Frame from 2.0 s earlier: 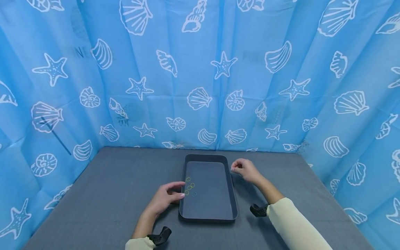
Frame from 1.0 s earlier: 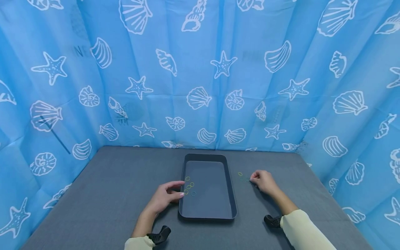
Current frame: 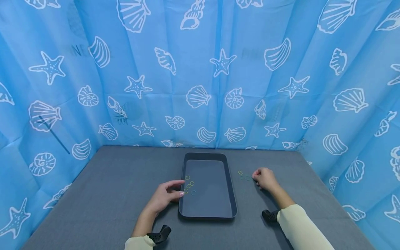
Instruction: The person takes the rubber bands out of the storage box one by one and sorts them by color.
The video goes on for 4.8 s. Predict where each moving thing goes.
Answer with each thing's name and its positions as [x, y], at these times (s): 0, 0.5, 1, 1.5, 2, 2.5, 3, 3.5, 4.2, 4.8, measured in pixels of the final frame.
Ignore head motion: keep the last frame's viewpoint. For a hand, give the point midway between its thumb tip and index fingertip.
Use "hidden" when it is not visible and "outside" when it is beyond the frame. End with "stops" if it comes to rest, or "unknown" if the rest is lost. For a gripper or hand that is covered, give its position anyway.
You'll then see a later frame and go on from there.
right hand: [257, 177] [257, 176] [257, 170] [245, 163] [226, 158] [211, 168] [201, 178] [197, 185] [196, 190] [197, 191]

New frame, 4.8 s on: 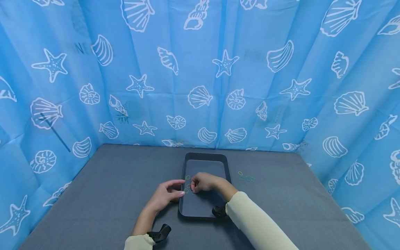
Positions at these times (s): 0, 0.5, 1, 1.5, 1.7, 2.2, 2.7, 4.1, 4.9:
green rubber band: [193, 191] [193, 191] [198, 187] [208, 174] [214, 170] [231, 171] [243, 173] [258, 181] [259, 181]
right hand: [197, 191] [199, 191] [203, 184] [212, 171] [218, 169] [235, 168] [247, 172] [262, 180] [263, 179]

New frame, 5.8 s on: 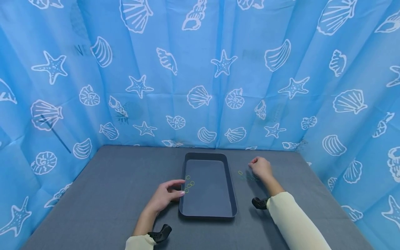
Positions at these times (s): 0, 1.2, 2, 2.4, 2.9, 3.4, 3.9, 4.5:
right hand: [255, 165] [225, 156] [209, 162] [204, 170] [199, 176] [196, 181] stops

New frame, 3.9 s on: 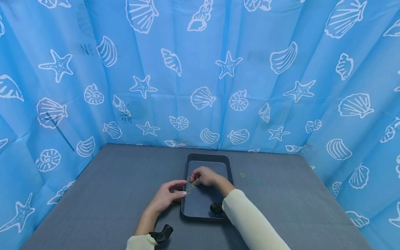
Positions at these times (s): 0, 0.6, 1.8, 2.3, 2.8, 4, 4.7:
yellow rubber band: [194, 183] [194, 184] [207, 173] [223, 168] [234, 168] [248, 175] [248, 175]
right hand: [197, 183] [197, 184] [211, 170] [226, 165] [238, 166] [251, 174] [252, 174]

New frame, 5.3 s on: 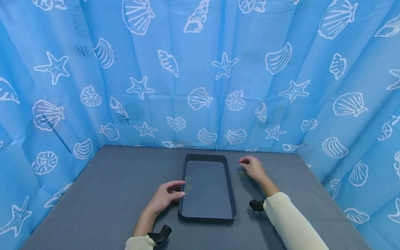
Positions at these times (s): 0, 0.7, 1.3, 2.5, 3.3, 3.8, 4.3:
yellow rubber band: [188, 178] [188, 178] [188, 178] [187, 178] [190, 181] [190, 177] [197, 169]
right hand: [244, 163] [222, 158] [206, 163] [192, 177] [194, 180] [196, 176] [201, 167]

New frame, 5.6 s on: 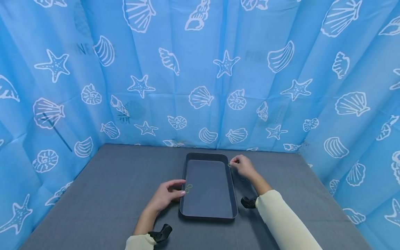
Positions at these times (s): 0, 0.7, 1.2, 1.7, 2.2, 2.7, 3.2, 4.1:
yellow rubber band: [230, 166] [245, 171] [252, 174] stops
right hand: [235, 164] [250, 170] [256, 174] [258, 174] [257, 174] [255, 169] [239, 154] [205, 168]

